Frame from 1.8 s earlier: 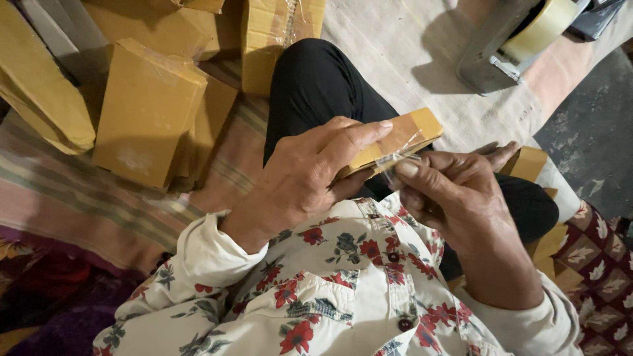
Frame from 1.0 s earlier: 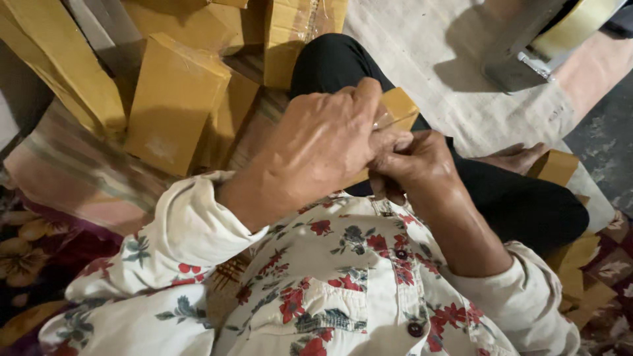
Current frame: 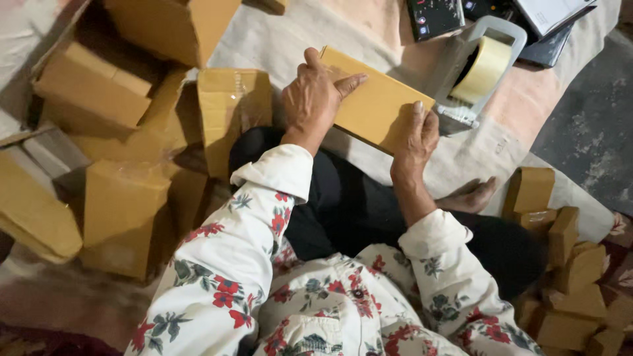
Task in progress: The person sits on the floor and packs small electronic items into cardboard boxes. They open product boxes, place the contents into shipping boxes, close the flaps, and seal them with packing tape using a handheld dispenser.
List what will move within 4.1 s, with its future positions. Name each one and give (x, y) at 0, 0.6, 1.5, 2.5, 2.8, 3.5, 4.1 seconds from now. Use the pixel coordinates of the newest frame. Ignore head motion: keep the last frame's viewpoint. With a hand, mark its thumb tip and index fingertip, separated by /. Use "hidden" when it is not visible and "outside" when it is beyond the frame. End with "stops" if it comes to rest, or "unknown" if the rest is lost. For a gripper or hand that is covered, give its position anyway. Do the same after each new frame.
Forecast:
small flat taped brown cardboard box: (376, 101) (353, 82) (358, 80) (357, 71) (355, 69) (358, 69) (337, 87)
left hand: (364, 79)/(313, 61) (346, 53)/(331, 44) (355, 50)/(326, 45) (362, 61)/(341, 48) (361, 60)/(339, 51) (355, 58)/(338, 52) (302, 21)/(308, 32)
right hand: (422, 107)/(410, 111) (347, 77)/(369, 54) (362, 72)/(390, 72) (363, 67)/(375, 60) (361, 65)/(373, 59) (358, 66)/(377, 65) (346, 110)/(365, 84)

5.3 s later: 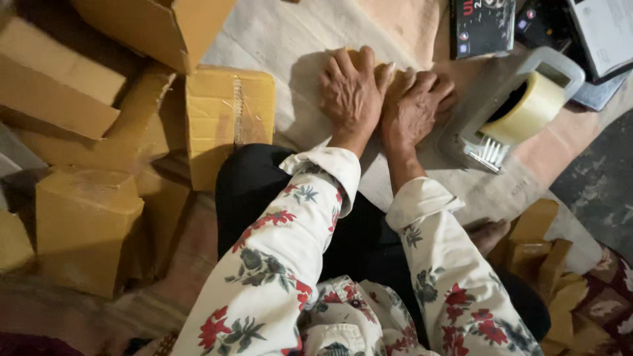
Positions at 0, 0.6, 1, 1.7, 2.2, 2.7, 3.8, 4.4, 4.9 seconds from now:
small flat taped brown cardboard box: (382, 84) (382, 118) (597, 216) hidden hidden hidden hidden hidden hidden
black ULTRA smartwatch box (lid): (482, 22) (482, 22) (482, 22) (482, 22) (482, 22) outside (353, 48) (357, 61) (357, 59)
left hand: (389, 66)/(363, 58) (385, 70)/(336, 53) (385, 189)/(374, 168) (366, 203)/(349, 195) (364, 161)/(362, 162) (374, 152)/(374, 153) (379, 76)/(348, 58) (370, 75)/(349, 88) (366, 67)/(349, 90)
right hand: (403, 72)/(421, 80) (403, 123)/(421, 122) (596, 272)/(593, 264) (600, 261)/(584, 239) outside outside (370, 89)/(395, 73) (362, 109)/(347, 100) (363, 108)/(358, 92)

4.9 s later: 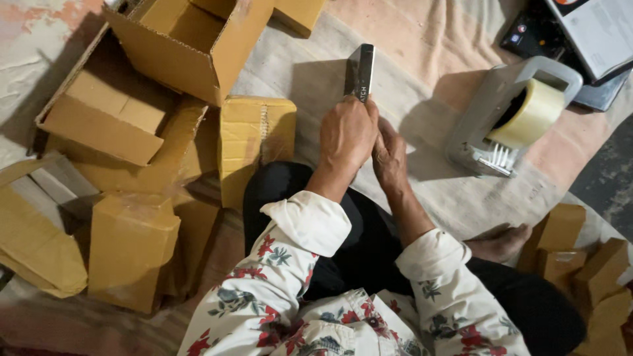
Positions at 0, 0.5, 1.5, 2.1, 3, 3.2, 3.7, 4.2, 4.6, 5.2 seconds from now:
black ULTRA smartwatch box (lid): (363, 89) (357, 87) (345, 98) (395, 102) (382, 100) (426, 120) stops
white tray with smartwatch and orange strap: hidden (390, 112) (462, 99) (512, 146) (500, 148) (482, 145) (461, 135) (467, 148) (434, 127) (450, 114)
left hand: (372, 94)/(359, 115) (347, 86)/(332, 68) (351, 113)/(320, 63) (381, 126)/(359, 69) (362, 76)/(358, 71) (411, 118)/(442, 121) (400, 105)/(408, 104) (397, 108)/(403, 103) (384, 104)/(395, 106) (376, 106)/(395, 95)
right hand: (372, 130)/(368, 115) (406, 129)/(401, 123) (455, 138)/(467, 126) (507, 186)/(512, 174) (492, 194)/(502, 177) (481, 186)/(490, 173) (479, 175)/(489, 163) (387, 139)/(437, 85) (389, 157)/(454, 108) (508, 169)/(543, 143)

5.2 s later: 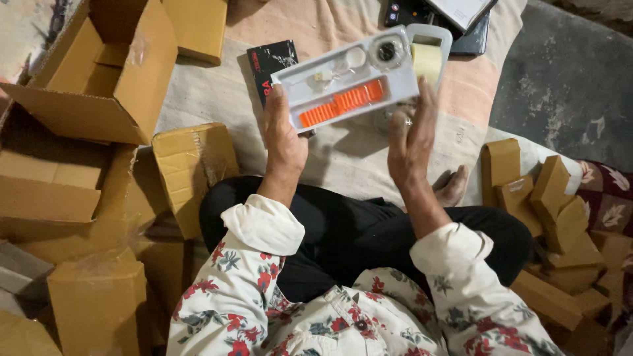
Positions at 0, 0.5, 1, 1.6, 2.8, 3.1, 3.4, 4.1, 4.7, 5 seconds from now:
black ULTRA smartwatch box (lid): (273, 69) (273, 69) (273, 69) (273, 69) (273, 69) (273, 69) (280, 81) (256, 52) (367, 84) (356, 91)
white tray with smartwatch and orange strap: (344, 81) (364, 161) (342, 108) (388, 91) (352, 135) (360, 116) (377, 96) (332, 108) (339, 121) hidden
left hand: (276, 95)/(293, 81) (339, 108)/(348, 96) (275, 91)/(288, 87) (314, 87)/(339, 87) (346, 104)/(344, 104) (264, 69)/(289, 73) (306, 96)/(253, 79) (262, 87)/(227, 33) (338, 123)/(371, 60) (333, 142)/(371, 76)
right hand: (403, 109)/(424, 77) (375, 95)/(371, 95) (408, 138)/(394, 123) (445, 112)/(428, 105) (390, 141)/(375, 138) (388, 131)/(382, 128) (399, 117)/(394, 111) (353, 127)/(345, 125) (352, 124)/(347, 119) (360, 120)/(356, 112)

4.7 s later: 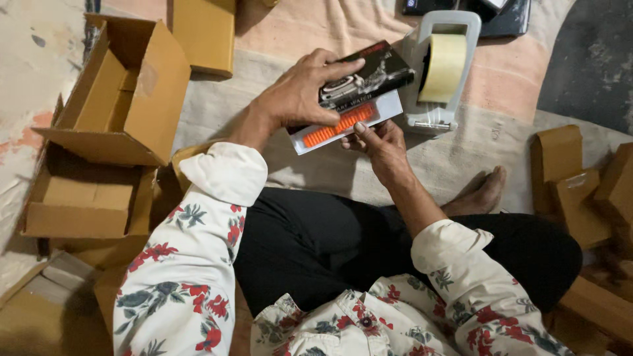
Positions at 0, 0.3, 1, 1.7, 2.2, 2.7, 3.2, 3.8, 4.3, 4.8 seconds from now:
black ULTRA smartwatch box (lid): (356, 83) (354, 90) (337, 94) (347, 93) (337, 58) (384, 187) (370, 175) (334, 110) (344, 88) (329, 85)
narrow brown cardboard shipping box with flaps: (117, 91) (117, 91) (117, 91) (118, 84) (109, 160) (282, 78) (304, 72) (325, 80) (331, 81) (335, 86)
left hand: (339, 124)/(368, 57) (339, 143)/(369, 73) (331, 127)/(355, 79) (151, 114)/(147, 120) (203, 216)/(194, 243) (338, 96)/(322, 104) (283, 100)/(275, 85) (297, 111)/(299, 109) (303, 110)/(300, 101) (307, 109)/(306, 104)
right hand: (359, 123)/(354, 118) (366, 118)/(363, 110) (358, 119)/(350, 118) (346, 152)/(341, 158) (337, 69)/(337, 75) (408, 184)/(398, 178) (391, 167)/(376, 154) (353, 104)/(360, 91) (358, 85)/(360, 80) (325, 134)/(323, 92)

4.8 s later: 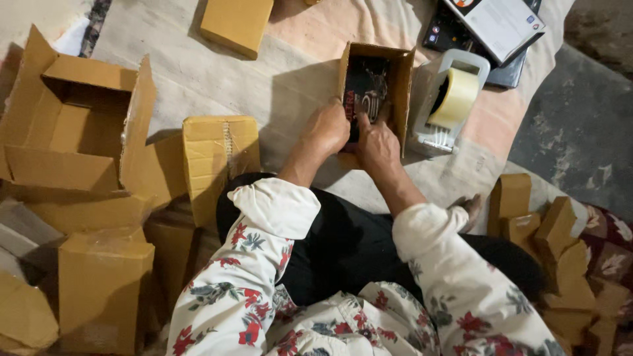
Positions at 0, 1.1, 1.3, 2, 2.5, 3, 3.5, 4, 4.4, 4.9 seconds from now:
black ULTRA smartwatch box (lid): (366, 97) (379, 97) (379, 97) hidden hidden hidden hidden hidden hidden hidden
strip of clear packing tape: hidden hidden hidden hidden hidden (454, 132) (436, 154) (427, 153) (417, 163) (414, 177)
left hand: (342, 114)/(338, 109) (354, 91)/(363, 49) (356, 96)/(367, 50) (399, 115)/(383, 68) (414, 157)/(387, 88) (433, 146)/(390, 92) (417, 145)/(396, 103) (439, 156)/(404, 136) (429, 163)/(393, 143) (404, 152)/(401, 112)
right hand: (351, 142)/(359, 101) (393, 137)/(411, 107) (396, 145)/(401, 105) (363, 161)/(387, 124) (460, 142)/(469, 143) (458, 129)/(453, 136) (435, 165)/(425, 174) (422, 165)/(412, 175) (408, 168)/(406, 174) (418, 182)/(408, 188)

